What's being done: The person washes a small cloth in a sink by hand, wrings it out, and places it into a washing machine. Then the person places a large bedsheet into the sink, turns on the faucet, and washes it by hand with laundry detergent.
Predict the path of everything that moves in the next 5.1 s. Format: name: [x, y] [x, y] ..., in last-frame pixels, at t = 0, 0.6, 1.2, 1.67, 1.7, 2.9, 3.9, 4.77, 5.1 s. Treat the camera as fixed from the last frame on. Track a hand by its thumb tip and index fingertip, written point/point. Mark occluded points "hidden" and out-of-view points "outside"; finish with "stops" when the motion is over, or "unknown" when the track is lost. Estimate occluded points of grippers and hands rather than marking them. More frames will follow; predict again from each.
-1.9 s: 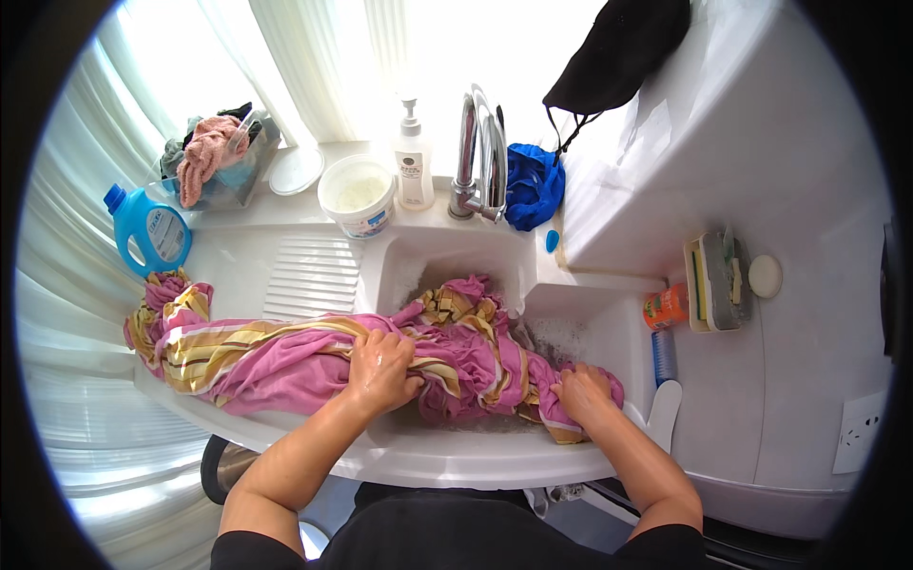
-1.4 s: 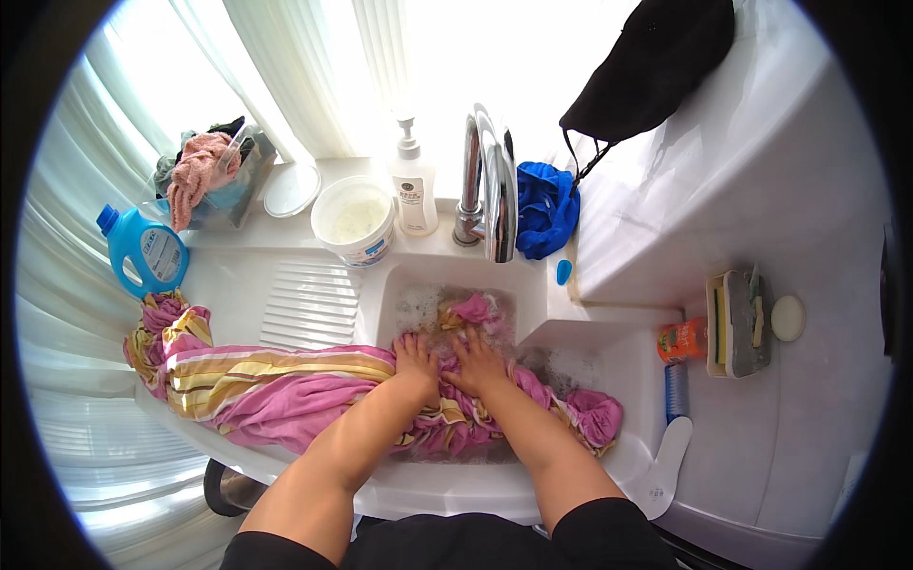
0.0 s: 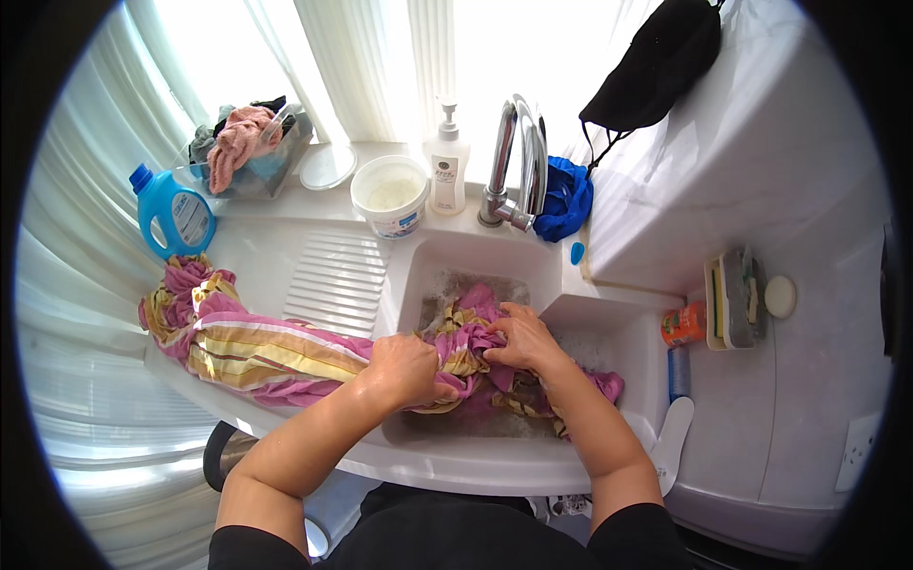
pink and yellow striped bedsheet: [357, 362] [365, 366] [359, 367] [366, 374] [368, 373] [375, 357] [382, 362] [374, 343] [380, 347]
left hand: [448, 400]/[436, 348] [455, 365]/[442, 341] [439, 345]/[457, 325] [457, 383]/[453, 353] [457, 381]/[453, 352] [389, 350]/[398, 293] [486, 367]/[476, 310] [482, 287]/[461, 279] [490, 348]/[466, 345]
right hand: [487, 339]/[491, 310] [459, 344]/[478, 312] [506, 397]/[502, 381] [464, 410]/[463, 358] [464, 406]/[463, 358] [477, 402]/[501, 346] [516, 310]/[514, 282] [483, 345]/[487, 318] [531, 377]/[526, 327]

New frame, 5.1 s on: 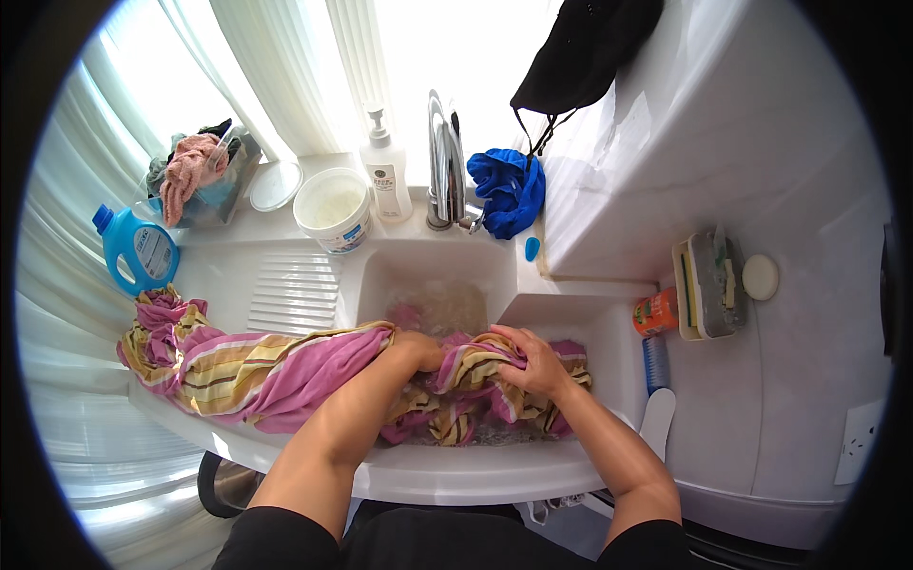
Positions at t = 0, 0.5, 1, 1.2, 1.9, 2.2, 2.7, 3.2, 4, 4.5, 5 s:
pink and yellow striped bedsheet: [345, 363] [344, 391] [343, 370] [336, 372] [344, 351] [346, 352] [337, 353] [347, 374] [335, 354] [311, 355] [322, 360]
left hand: [457, 354]/[435, 353] [437, 385]/[428, 367] [418, 390]/[420, 342] [388, 386]/[389, 358] [425, 334]/[423, 308] [440, 326]/[435, 304] [430, 370]/[405, 373] [427, 394]/[430, 361] [408, 393]/[410, 351] [379, 352]/[394, 327] [391, 371]/[399, 354]
right hand: [497, 382]/[488, 331] [457, 386]/[446, 361] [461, 384]/[473, 360] [490, 348]/[501, 331] [441, 350]/[451, 312] [434, 359]/[444, 344] [464, 388]/[457, 345] [451, 413]/[442, 359] [446, 370]/[461, 346] [525, 369]/[534, 357] [517, 376]/[526, 363]

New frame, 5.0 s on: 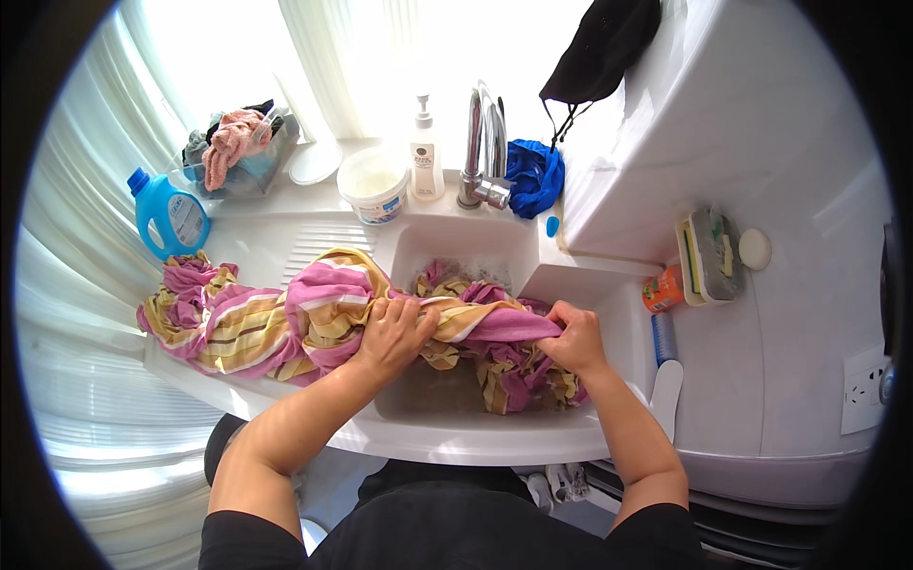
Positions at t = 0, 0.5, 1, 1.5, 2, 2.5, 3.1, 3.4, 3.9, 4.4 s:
pink and yellow striped bedsheet: [354, 316] [370, 348] [370, 340] [367, 335] [368, 349] [362, 327] [362, 357] [356, 351] [362, 342] [357, 339]
left hand: [418, 331]/[427, 313] [458, 344]/[441, 320] [440, 266]/[423, 266] [459, 346]/[451, 328] [450, 320]/[444, 321] [461, 306]/[448, 315] [461, 348]/[449, 346] [457, 342]/[441, 341] [492, 348]/[450, 346] [438, 312]/[437, 311]
right hand: [536, 338]/[544, 327] [454, 361]/[468, 328] [473, 283]/[487, 283] [474, 371]/[481, 339] [458, 345]/[470, 339] [462, 327]/[466, 309] [460, 398]/[463, 356] [453, 363]/[461, 336] [535, 351]/[562, 334] [484, 378]/[481, 362]

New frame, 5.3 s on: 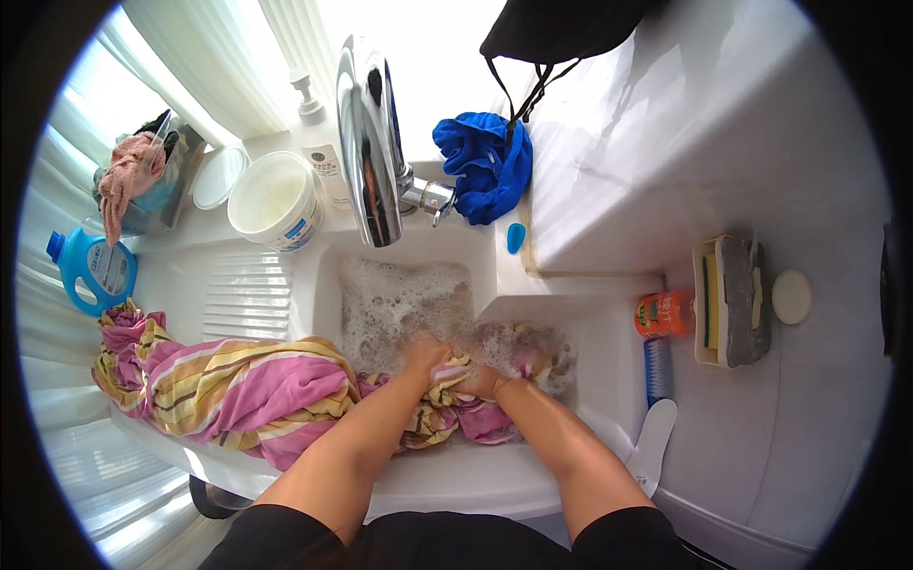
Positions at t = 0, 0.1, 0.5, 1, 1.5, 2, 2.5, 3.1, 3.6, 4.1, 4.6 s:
left hand: [456, 345]/[436, 355] [457, 332]/[436, 345] [443, 316]/[411, 329] [461, 423]/[435, 392] [457, 344]/[438, 359] [400, 321]/[394, 349] [478, 366]/[472, 334] [473, 322]/[440, 297] [456, 419]/[436, 403] [457, 336]/[439, 337] [469, 322]/[443, 320]
right hand: [443, 395]/[441, 357] [448, 377]/[451, 345] [524, 320]/[515, 327] [440, 460]/[458, 394] [453, 375]/[458, 355] [565, 350]/[579, 340] [478, 396]/[495, 371] [532, 331]/[540, 337] [443, 464]/[457, 406] [453, 350]/[456, 339] [510, 326]/[487, 333]

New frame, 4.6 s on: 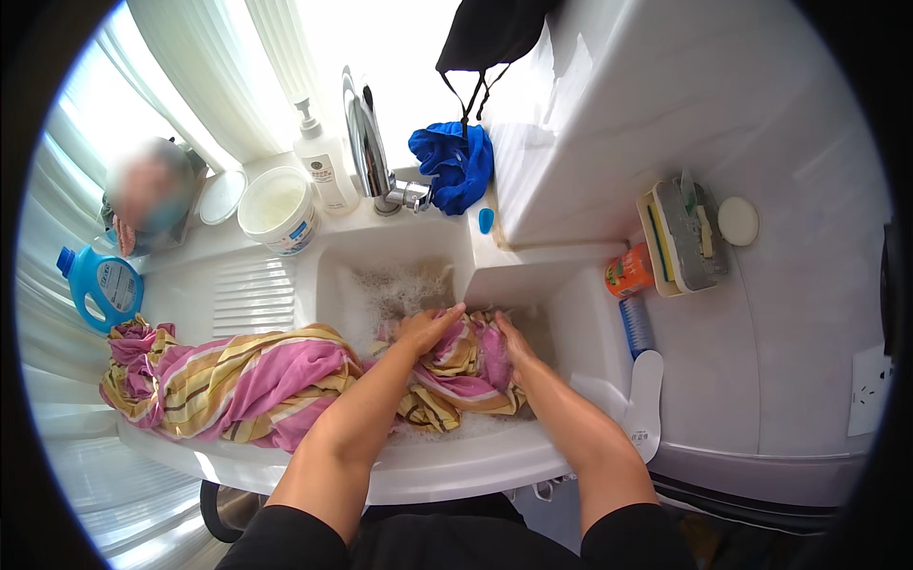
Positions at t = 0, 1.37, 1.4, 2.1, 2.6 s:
left hand: [460, 309]/[437, 315] [446, 309]/[414, 323] [446, 312]/[416, 329] [460, 410]/[435, 382] [449, 320]/[431, 332]
right hand: [499, 313]/[479, 324] [504, 322]/[499, 333] [489, 323]/[482, 335] [455, 426]/[450, 375] [464, 327]/[476, 328]

